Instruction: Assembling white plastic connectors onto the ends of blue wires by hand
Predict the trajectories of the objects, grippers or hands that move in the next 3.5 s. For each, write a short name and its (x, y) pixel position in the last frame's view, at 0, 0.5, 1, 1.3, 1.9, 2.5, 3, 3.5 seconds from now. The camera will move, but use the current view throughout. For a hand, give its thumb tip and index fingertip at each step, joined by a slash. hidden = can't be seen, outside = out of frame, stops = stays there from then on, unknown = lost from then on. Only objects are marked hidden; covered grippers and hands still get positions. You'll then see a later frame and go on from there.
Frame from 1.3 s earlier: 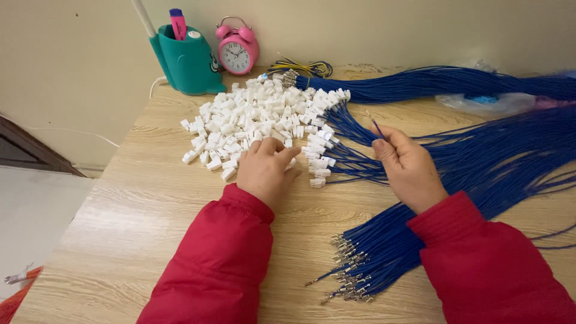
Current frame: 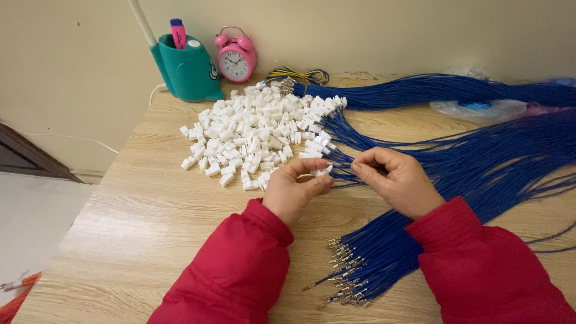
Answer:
white plastic connector: (322, 171) (323, 169) (323, 167) (324, 168) (329, 171) (329, 172) (318, 187) (320, 205)
blue wire with metal terminal: (350, 163) (347, 169) (350, 170) (348, 171) (346, 173) (345, 173) (341, 188) (345, 204)
left hand: (334, 179)/(326, 165) (329, 171)/(330, 165) (321, 168)/(320, 151) (325, 171)/(321, 152) (329, 175)/(328, 162) (331, 176)/(328, 164) (321, 177)/(321, 165) (277, 169)/(287, 160)
right hand: (357, 169)/(354, 168) (355, 175)/(351, 172) (361, 174)/(358, 175) (357, 177)/(354, 176) (352, 177)/(352, 178) (350, 178)/(349, 180) (352, 217)/(352, 211) (353, 230)/(362, 225)

